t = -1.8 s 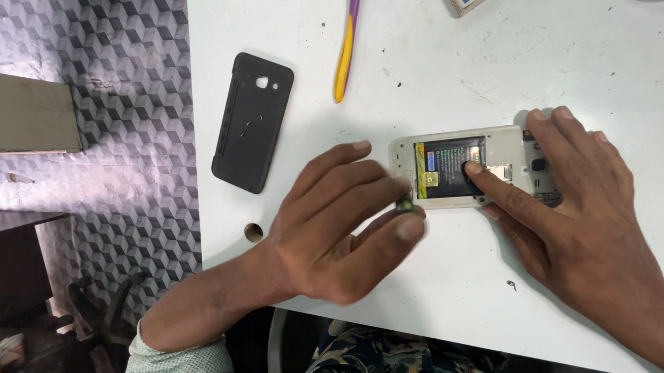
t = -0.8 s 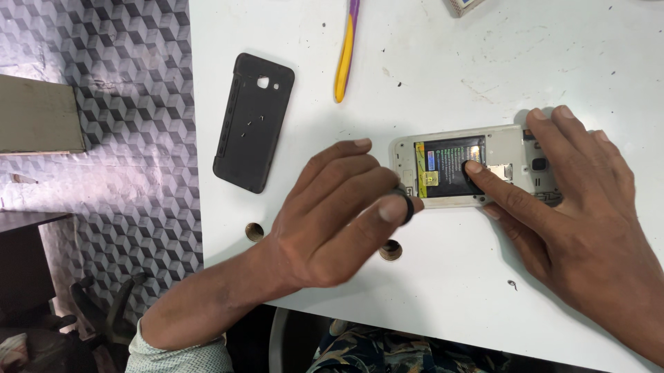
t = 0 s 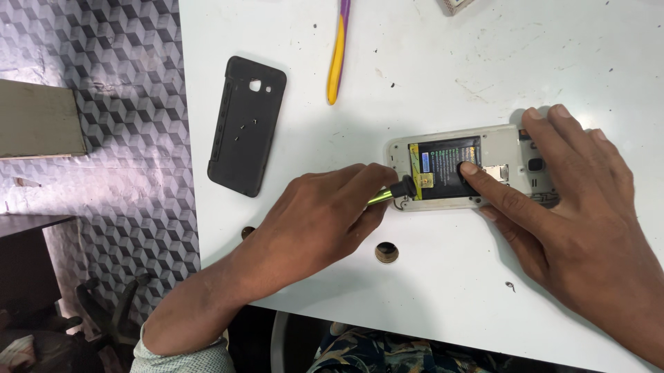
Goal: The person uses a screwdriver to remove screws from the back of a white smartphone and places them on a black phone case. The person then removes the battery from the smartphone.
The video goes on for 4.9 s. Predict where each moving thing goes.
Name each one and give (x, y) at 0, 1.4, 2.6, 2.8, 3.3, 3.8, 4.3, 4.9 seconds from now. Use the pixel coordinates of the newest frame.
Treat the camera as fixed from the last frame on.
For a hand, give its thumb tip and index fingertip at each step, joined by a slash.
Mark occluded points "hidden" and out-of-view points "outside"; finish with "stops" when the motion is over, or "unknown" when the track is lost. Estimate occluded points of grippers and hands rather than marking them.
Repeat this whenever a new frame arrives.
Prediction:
green and black screwdriver: (384, 195) (386, 185) (400, 183) (404, 190) (225, 120) (226, 119) (229, 117) (198, 113)
left hand: (383, 210)/(389, 176) (389, 204)/(386, 169) (396, 200)/(385, 177) (400, 207)/(393, 177) (238, 121)/(230, 124) (232, 123)/(228, 125) (241, 118)/(227, 118) (208, 119)/(217, 110)
right hand: (490, 223)/(465, 180) (487, 222)/(466, 179) (487, 220)/(468, 175) (491, 219)/(469, 173) (490, 191)/(470, 158) (494, 191)/(475, 160) (491, 196)/(473, 160) (493, 203)/(475, 162)

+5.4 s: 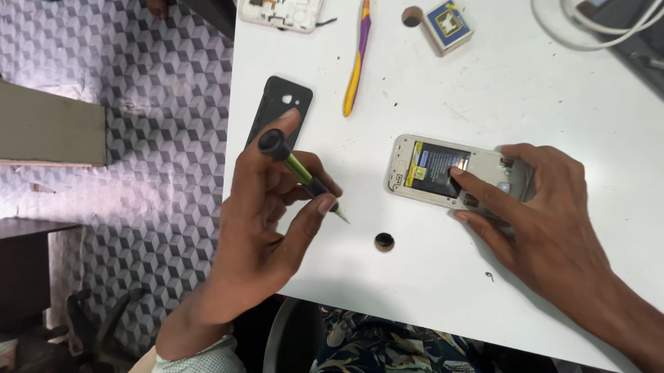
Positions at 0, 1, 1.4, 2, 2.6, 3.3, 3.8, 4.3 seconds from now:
green and black screwdriver: (302, 173) (303, 169) (315, 168) (365, 191) (373, 199) (382, 196) (387, 203) (408, 206)
white smartphone with exposed battery: (462, 174) (450, 176) (446, 178) (449, 181) (443, 183) (448, 184) (456, 184) (451, 180)
left hand: (327, 199)/(292, 116) (334, 177)/(275, 142) (343, 180)/(294, 137) (382, 211)/(354, 172) (389, 217)/(366, 183) (392, 215)/(369, 183) (399, 219)/(373, 192) (423, 227)/(414, 189)
right hand: (461, 229)/(458, 183) (465, 230)/(480, 161) (449, 237)/(489, 159) (448, 258)/(444, 201) (445, 255)/(441, 199) (444, 253)/(442, 197) (450, 259)/(444, 203) (449, 261)/(442, 202)

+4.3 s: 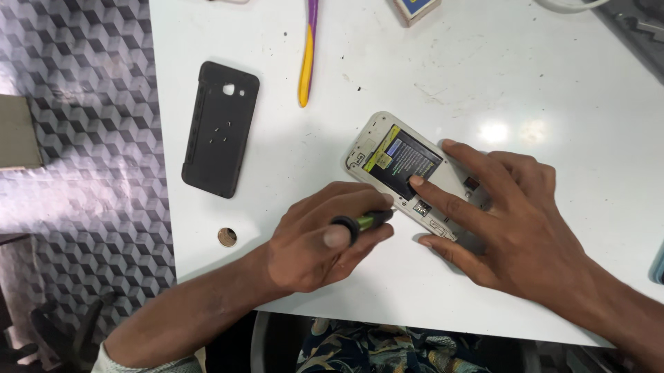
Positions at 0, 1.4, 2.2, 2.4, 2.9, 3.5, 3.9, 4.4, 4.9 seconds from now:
green and black screwdriver: (365, 222) (392, 218) (402, 223) (412, 232) (419, 224) (429, 240) (410, 226) (426, 236) (404, 224)
left hand: (390, 234)/(362, 218) (388, 238)/(391, 216) (408, 242)/(410, 237) (410, 238)/(429, 248) (413, 243)/(424, 235) (437, 242)/(439, 252) (429, 216)/(424, 187) (438, 241)/(441, 239) (426, 244)/(426, 233)

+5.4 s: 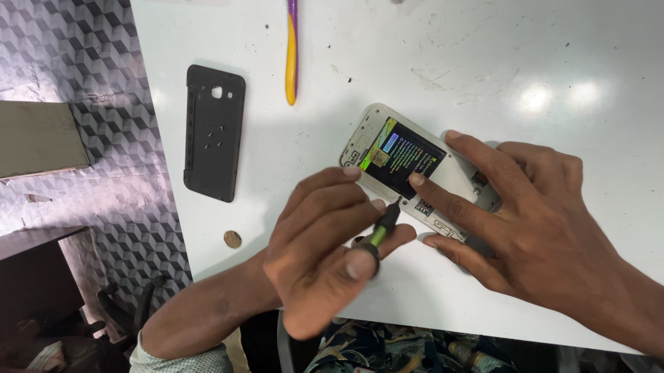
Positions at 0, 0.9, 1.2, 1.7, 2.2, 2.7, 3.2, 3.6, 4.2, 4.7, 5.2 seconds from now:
left hand: (420, 242)/(387, 237) (426, 248)/(390, 261) (423, 254)/(404, 262) (417, 248)/(387, 262) (412, 249)/(384, 265) (412, 248)/(387, 269) (415, 249)/(387, 270) (428, 254)/(406, 275) (416, 251)/(390, 268) stops

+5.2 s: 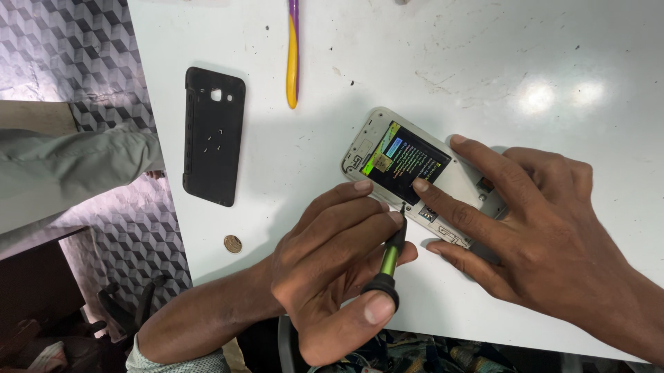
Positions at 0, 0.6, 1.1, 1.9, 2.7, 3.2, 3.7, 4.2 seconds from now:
green and black screwdriver: (391, 257) (167, 270) (118, 125) (148, 125) (133, 129) (118, 140) (113, 137) (132, 199)
white smartphone with exposed battery: (421, 179) (421, 179) (421, 179) (421, 179) (421, 179) (421, 179) (421, 179) (433, 192)
tiny dark screw: (404, 205) (264, 183) hidden hidden hidden hidden hidden hidden
left hand: (423, 262)/(402, 285) (251, 232)/(186, 204) (161, 120)/(56, 135) (182, 122)/(161, 111) (166, 125)/(172, 123) (146, 124)/(156, 115) (141, 127)/(161, 112) (218, 211)/(182, 198)

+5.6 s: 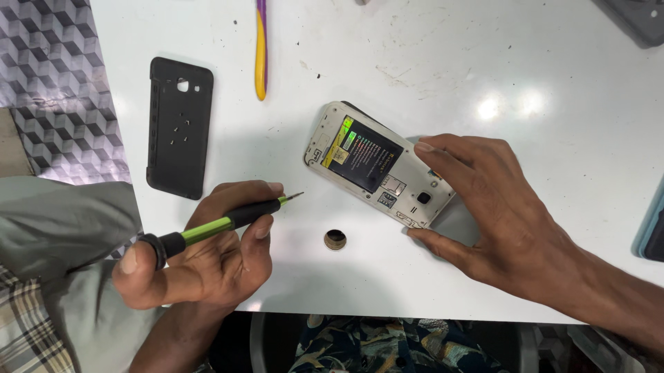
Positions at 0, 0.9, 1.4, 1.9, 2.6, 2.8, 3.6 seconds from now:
green and black screwdriver: (216, 226) (231, 221) (254, 177) (306, 213) (465, 231) (454, 226) (475, 221)
white smartphone with exposed battery: (381, 166) (377, 169) (376, 172) (380, 170) (388, 166) (388, 162) (396, 159)
left hand: (204, 245)/(255, 204) (258, 222)/(170, 191) (264, 195)/(225, 140) (300, 231)/(293, 165) (460, 238)/(524, 231) (452, 240)/(507, 229) (471, 230)/(513, 220)
right hand: (418, 248)/(421, 158) (425, 230)/(419, 163) (426, 234)/(423, 157) (446, 228)/(440, 134) (450, 225)/(454, 144) (450, 223)/(457, 142) (451, 222)/(461, 140)

